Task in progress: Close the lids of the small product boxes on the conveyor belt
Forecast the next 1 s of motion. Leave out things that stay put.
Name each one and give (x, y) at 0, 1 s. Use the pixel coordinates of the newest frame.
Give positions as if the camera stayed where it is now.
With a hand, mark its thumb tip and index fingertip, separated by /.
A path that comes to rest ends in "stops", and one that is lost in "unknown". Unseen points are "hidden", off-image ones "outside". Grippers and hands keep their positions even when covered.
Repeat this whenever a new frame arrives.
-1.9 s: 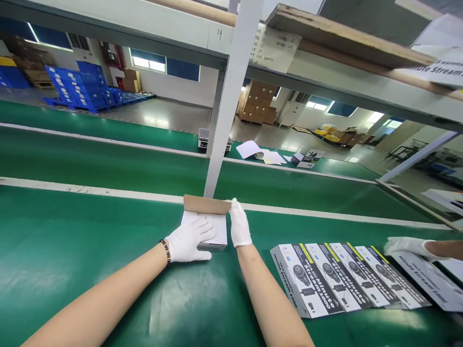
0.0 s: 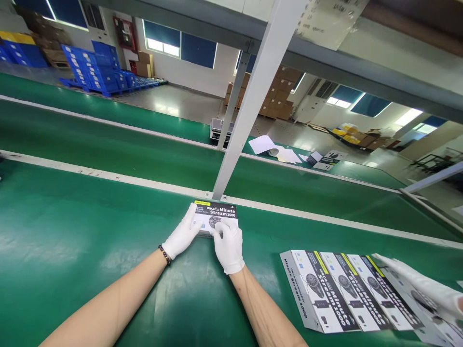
small printed product box: (214, 219) (326, 276)
left hand: (202, 220)/(195, 204) (202, 229)/(205, 223)
right hand: (216, 227)/(215, 227) (315, 270)/(320, 252)

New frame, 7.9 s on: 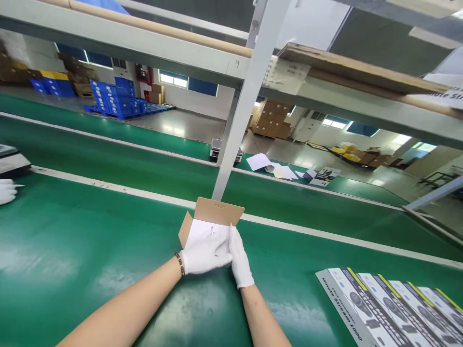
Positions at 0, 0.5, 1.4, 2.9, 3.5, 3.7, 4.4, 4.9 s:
small printed product box: (210, 234) (210, 236) (214, 236) (209, 227) (208, 228) (207, 226) (208, 225) (239, 244)
left hand: (233, 253)/(231, 245) (192, 240)/(180, 219) (225, 261)/(227, 243) (199, 228)/(192, 213) (200, 228)/(198, 213) (202, 229)/(200, 211) (202, 228)/(198, 211) (202, 234)/(203, 228)
right hand: (231, 238)/(229, 226) (223, 239)/(221, 232) (240, 223)/(234, 218) (208, 232)/(214, 236) (248, 219)/(246, 217) (215, 248)/(211, 246) (215, 235)/(212, 228) (227, 254)/(239, 240)

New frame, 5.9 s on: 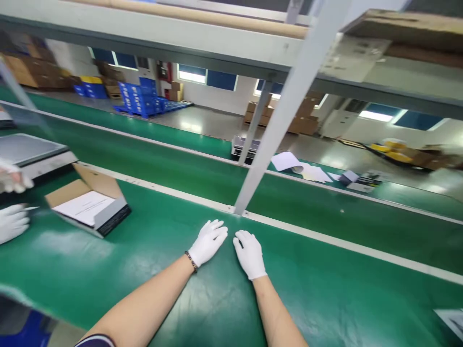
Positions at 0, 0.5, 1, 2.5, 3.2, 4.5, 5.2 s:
small printed product box: (90, 204) (92, 203) (218, 240) (235, 233) (236, 241) (236, 232) (235, 231)
left hand: (225, 233)/(228, 231) (109, 207)/(106, 207) (236, 274)/(233, 258) (247, 265)/(245, 243) (243, 271)/(244, 243) (220, 230)/(217, 217) (220, 229)/(216, 214)
right hand: (237, 237)/(233, 236) (235, 237)/(231, 236) (254, 243)/(246, 233) (246, 247)/(242, 236) (268, 224)/(257, 219) (249, 248)/(241, 241) (236, 240)/(232, 240)

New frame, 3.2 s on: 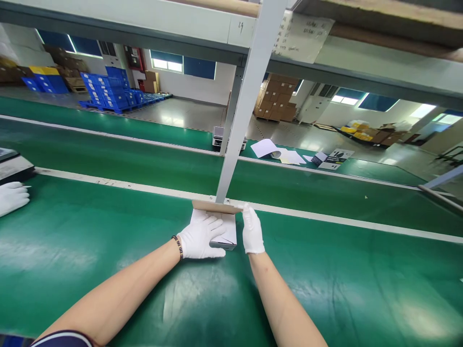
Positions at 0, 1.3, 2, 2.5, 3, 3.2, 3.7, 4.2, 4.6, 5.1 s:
small printed product box: (215, 227) (217, 220) (219, 219) (211, 224) (263, 235) (325, 247) (367, 256) stops
left hand: (225, 253)/(225, 228) (203, 220)/(200, 208) stops
right hand: (243, 207)/(235, 205) (230, 232)/(223, 227) (218, 226)/(215, 227) (209, 236)/(216, 210) (264, 236)/(275, 226) (303, 237)/(310, 233) (211, 217)/(208, 216) (211, 220)/(206, 228) stops

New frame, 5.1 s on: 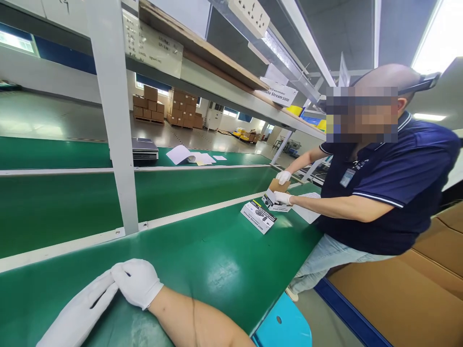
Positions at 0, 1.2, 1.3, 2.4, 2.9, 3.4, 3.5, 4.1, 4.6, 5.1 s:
small printed product box: hidden hidden hidden hidden (121, 274) (125, 271) (127, 271) (127, 268) (128, 267) (129, 254)
left hand: (103, 291)/(117, 272) (109, 288)/(119, 272) (113, 288)/(121, 271) outside (144, 306)/(137, 294) (79, 304)/(40, 292) (74, 301)/(69, 275) (150, 295)/(151, 267) (108, 276)/(99, 267) (110, 269)/(110, 254)
right hand: (114, 270)/(113, 280) (113, 269)/(114, 283) (115, 268)/(113, 283) (113, 270)/(111, 270) (155, 262)/(151, 246) (139, 274)/(138, 263) (139, 272)/(138, 262) (159, 230)/(158, 222) (149, 262)/(149, 247) (151, 254)/(150, 245)

